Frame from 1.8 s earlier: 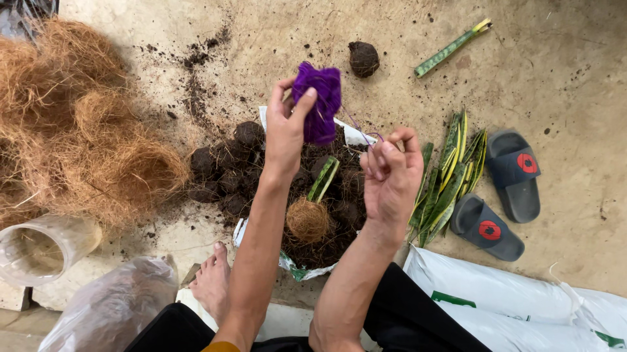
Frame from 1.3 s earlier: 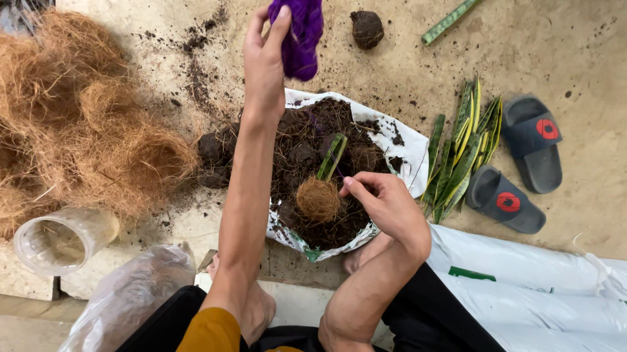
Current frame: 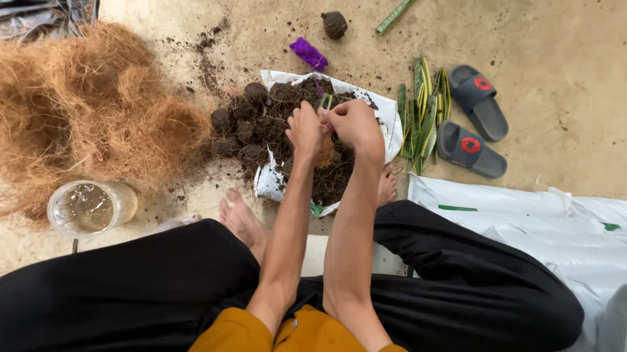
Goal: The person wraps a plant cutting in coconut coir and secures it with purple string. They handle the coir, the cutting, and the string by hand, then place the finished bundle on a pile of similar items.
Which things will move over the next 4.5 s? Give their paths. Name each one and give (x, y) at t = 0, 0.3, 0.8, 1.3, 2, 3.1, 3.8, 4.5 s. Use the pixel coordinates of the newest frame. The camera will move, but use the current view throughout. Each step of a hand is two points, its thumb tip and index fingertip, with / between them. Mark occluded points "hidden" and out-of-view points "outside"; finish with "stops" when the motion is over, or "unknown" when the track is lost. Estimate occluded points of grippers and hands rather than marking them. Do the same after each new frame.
coir-wrapped ball with snake plant cutting: (324, 149) (321, 137) (312, 136) (315, 136) (315, 134) (331, 116) (309, 130) (297, 126)
left hand: (324, 111)/(313, 115) (324, 127)/(305, 121) (322, 139)/(301, 130) (321, 142)/(307, 128) (323, 136)/(303, 136) (318, 95)/(313, 103) (281, 104)/(314, 104) (272, 102)/(303, 99)
right hand: (323, 111)/(325, 122) (324, 129)/(329, 137) (318, 148)/(319, 153) (325, 145)/(326, 152) (321, 148)/(322, 154) (357, 143)/(350, 145) (340, 152)/(336, 153) (378, 147)/(379, 133)

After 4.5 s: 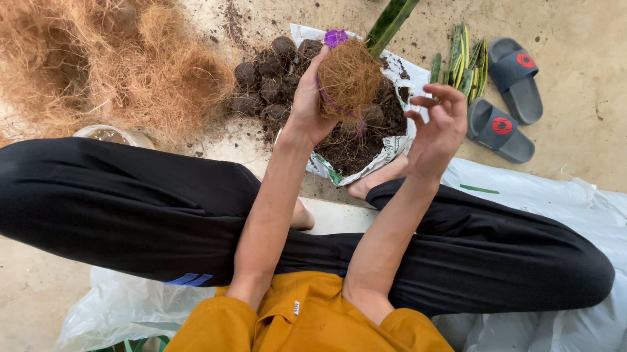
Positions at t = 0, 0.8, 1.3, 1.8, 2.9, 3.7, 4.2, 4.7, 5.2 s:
coir-wrapped ball with snake plant cutting: (349, 78) (353, 85) (353, 92) (366, 81) (358, 89) (360, 84) (351, 70) (342, 69) (360, 84)
left hand: (323, 51)/(355, 53) (325, 53)/(359, 56) (332, 57)/(348, 78) (315, 52)/(349, 62) (359, 103)/(359, 69) (371, 113)/(355, 61) (374, 83)/(343, 45) (346, 64)/(348, 61) (345, 77)/(371, 69)
right hand: (436, 106)/(436, 94) (377, 116)/(381, 116) (372, 115)/(377, 113) (385, 103)/(390, 106) (383, 108)/(372, 106) (426, 95)/(417, 93) (376, 103)/(369, 104) (344, 110)/(339, 110) (386, 101)/(375, 106)

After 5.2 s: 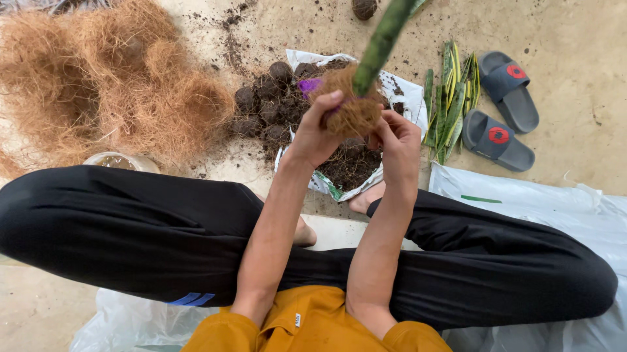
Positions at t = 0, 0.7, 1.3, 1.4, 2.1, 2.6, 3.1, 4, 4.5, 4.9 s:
coir-wrapped ball with snake plant cutting: (350, 101) (368, 128) (360, 101) (363, 99) (352, 89) (345, 82) (348, 90) (358, 110) (368, 110) (359, 108)
left hand: (334, 95)/(360, 87) (365, 129)/(375, 103) (371, 111)/(355, 77) (365, 108)/(358, 71) (349, 95)/(336, 66) (345, 92)/(343, 70) (325, 89)/(357, 95) (360, 109)/(358, 81) (355, 108)/(369, 82) (370, 117)/(354, 76)
right hand: (377, 116)/(367, 121) (406, 116)/(398, 111) (394, 113)/(382, 117) (393, 111)/(381, 114) (366, 112)/(357, 129) (353, 119)/(347, 134) (360, 119)/(354, 132) (395, 117)/(389, 131) (399, 109)/(391, 122) (399, 113)/(386, 124)

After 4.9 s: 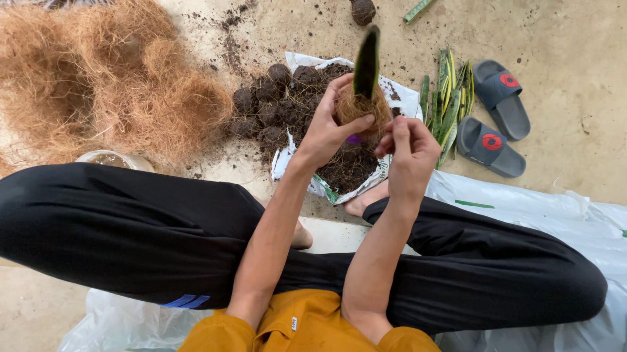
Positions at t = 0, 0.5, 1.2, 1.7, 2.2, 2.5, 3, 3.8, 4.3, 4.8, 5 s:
coir-wrapped ball with snake plant cutting: (362, 111) (361, 103) (356, 87) (362, 103) (361, 121) (360, 125) (360, 123) (349, 97) (352, 98) (343, 103) (346, 112)
left hand: (372, 122)/(357, 79) (363, 118)/(351, 79) (345, 94)/(351, 86) (332, 89)/(360, 87) (355, 99)/(370, 88) (368, 120)/(369, 98) (357, 114)/(366, 100) (354, 100)/(336, 73) (344, 96)/(335, 78) (313, 83)/(357, 83) (320, 82)/(362, 93)
right hand: (401, 118)/(388, 129) (372, 119)/(365, 125) (361, 121)/(355, 125) (382, 120)/(371, 126) (398, 115)/(388, 112) (400, 117)/(391, 116) (386, 119)/(379, 119) (363, 121)/(362, 121) (348, 128)/(344, 127) (360, 129)/(357, 132) (369, 125)/(360, 126)

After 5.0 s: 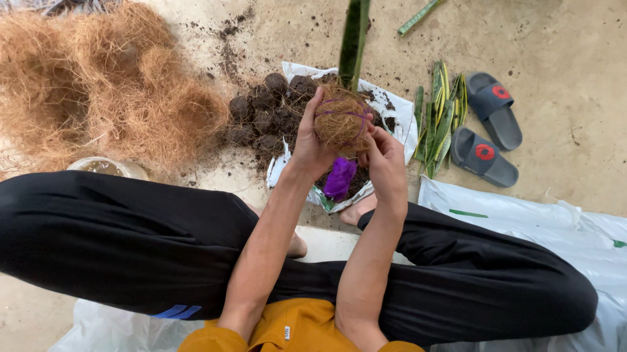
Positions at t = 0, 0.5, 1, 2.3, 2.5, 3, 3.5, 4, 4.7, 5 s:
coir-wrapped ball with snake plant cutting: (342, 119) (353, 142) (348, 124) (356, 97) (349, 99) (348, 126) (359, 136) (356, 120) (365, 124) (360, 116)
left hand: (316, 90)/(358, 102) (352, 111)/(369, 128) (329, 88)/(358, 107) (327, 93)/(356, 91) (319, 93)/(354, 90) (334, 92)/(362, 101) (354, 122)/(371, 113) (362, 133)/(361, 99) (372, 137)/(366, 96) (370, 128)/(357, 92)
right hand: (364, 132)/(355, 134) (404, 132)/(392, 131) (370, 130)/(373, 131) (361, 127)/(366, 129) (364, 125)/(370, 125) (385, 121)/(373, 132) (395, 126)/(387, 126) (413, 126)/(402, 129) (391, 122)/(390, 118) (380, 122)/(382, 123)

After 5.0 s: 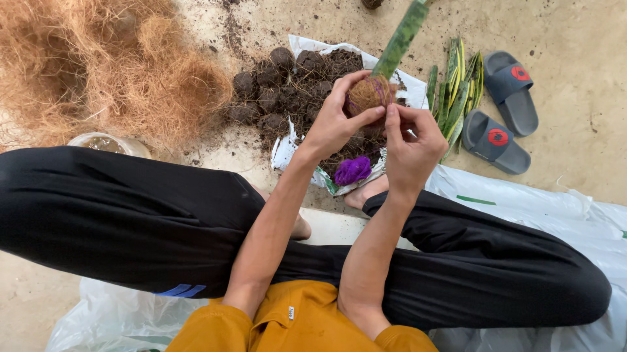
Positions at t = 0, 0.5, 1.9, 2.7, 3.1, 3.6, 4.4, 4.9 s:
coir-wrapped ball with snake plant cutting: (370, 99) (369, 92) (354, 78) (346, 80) (331, 72) (338, 77) (369, 123) (377, 125)
left hand: (381, 112)/(369, 73) (356, 89)/(361, 73) (350, 81)/(347, 59) (319, 65)/(354, 57) (301, 59)/(335, 47) (308, 62)/(358, 56) (353, 88)/(375, 94) (380, 128)/(384, 102)
right hand: (393, 105)/(395, 106) (382, 109)/(382, 111) (361, 116)/(361, 119) (382, 118)/(379, 121) (389, 117)/(385, 121) (373, 113)/(368, 115) (402, 106)/(392, 112) (423, 110)/(413, 120)

